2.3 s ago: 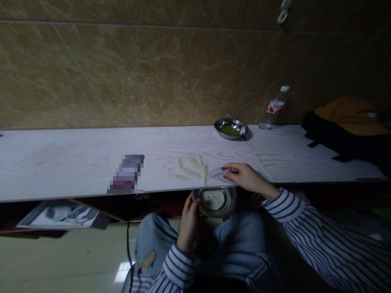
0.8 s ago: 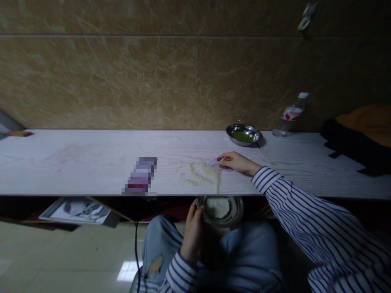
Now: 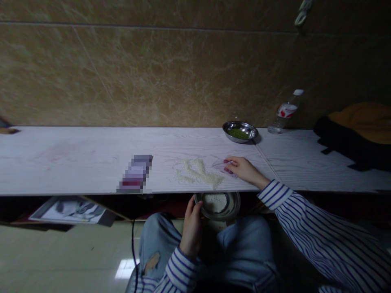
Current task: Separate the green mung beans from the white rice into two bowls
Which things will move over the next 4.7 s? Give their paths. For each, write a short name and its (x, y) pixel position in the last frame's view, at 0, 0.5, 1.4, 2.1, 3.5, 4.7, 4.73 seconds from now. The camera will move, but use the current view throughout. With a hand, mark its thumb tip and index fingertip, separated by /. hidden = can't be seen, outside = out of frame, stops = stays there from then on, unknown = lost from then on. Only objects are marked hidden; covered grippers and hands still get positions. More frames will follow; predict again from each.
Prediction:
steel bowl of white rice: (217, 204) (217, 204) (213, 204) (213, 204) (208, 204) stops
clear plastic protractor scraper: (221, 166) (221, 179) (217, 172) (215, 183) (203, 166) (216, 172) (217, 171)
pile of white rice: (198, 173) (198, 173) (195, 172) (194, 172) (195, 173) (189, 173) (189, 173)
left hand: (202, 201)/(199, 193) (203, 201)/(200, 192) (199, 202)/(196, 193) (198, 201)/(195, 192) (192, 202)/(190, 194) stops
right hand: (226, 167)/(221, 164) (224, 180)/(219, 177) (221, 173)/(218, 169) (221, 184)/(215, 181) (206, 167)/(202, 166) (219, 173)/(214, 170) (220, 172)/(215, 169)

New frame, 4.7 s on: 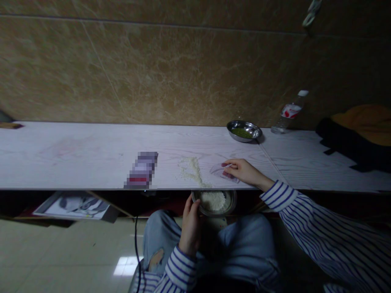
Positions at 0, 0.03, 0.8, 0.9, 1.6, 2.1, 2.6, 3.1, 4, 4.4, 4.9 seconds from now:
steel bowl of white rice: (214, 202) (214, 202) (210, 201) (210, 201) (200, 201) (202, 201) (196, 202) (194, 201) (196, 201) (200, 202) (202, 201)
clear plastic protractor scraper: (221, 170) (222, 169) (212, 179) (213, 170) (193, 151) (195, 165) (185, 148) (181, 165) (184, 177) (190, 160) (191, 170)
pile of white rice: (194, 172) (194, 172) (194, 172) (194, 172) (194, 172) (196, 175) (196, 175) (196, 175) (197, 180) stops
left hand: (200, 199)/(197, 191) (200, 199)/(197, 191) (195, 199)/(193, 191) (194, 199)/(192, 191) (183, 201)/(182, 193) (185, 197)/(183, 190) (178, 201)/(178, 193) (176, 200)/(175, 191) (178, 201)/(177, 192) (181, 201)/(181, 192) (184, 198)/(184, 189)
right hand: (224, 171)/(219, 168) (225, 170)/(220, 167) (217, 180)/(212, 177) (217, 172)/(212, 169) (195, 151)/(193, 149) (198, 164)/(194, 163) (187, 148)/(183, 147) (181, 163)/(178, 164) (185, 175)/(183, 175) (193, 157)/(187, 157) (194, 168)/(189, 168)

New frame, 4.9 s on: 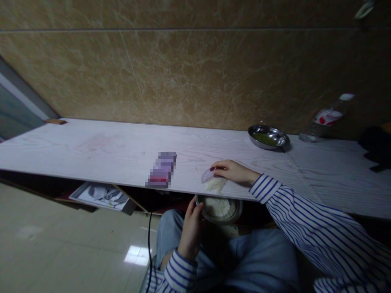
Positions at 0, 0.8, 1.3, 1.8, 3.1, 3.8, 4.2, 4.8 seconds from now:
steel bowl of white rice: (219, 208) (219, 209) (218, 209) (223, 210) (227, 212) (231, 214) (234, 216) (230, 247)
clear plastic protractor scraper: (209, 174) (211, 178) (208, 183) (216, 183) (226, 184) (235, 184) (240, 191) (252, 190)
pile of white rice: (216, 185) (220, 188) (219, 189) (225, 189) (225, 211) (229, 213) (231, 216) (228, 244)
left hand: (201, 203)/(200, 193) (203, 204)/(201, 195) (202, 205)/(200, 195) (207, 206)/(205, 196) (212, 209)/(209, 198) (215, 209)/(213, 200) (217, 213)/(215, 202) (203, 229)/(206, 218)
right hand: (212, 173)/(207, 172) (213, 175)/(208, 175) (211, 180)/(205, 181) (220, 178)/(214, 178) (231, 183)/(224, 180) (240, 186)/(234, 182) (246, 193)/(239, 189) (251, 188)/(252, 184)

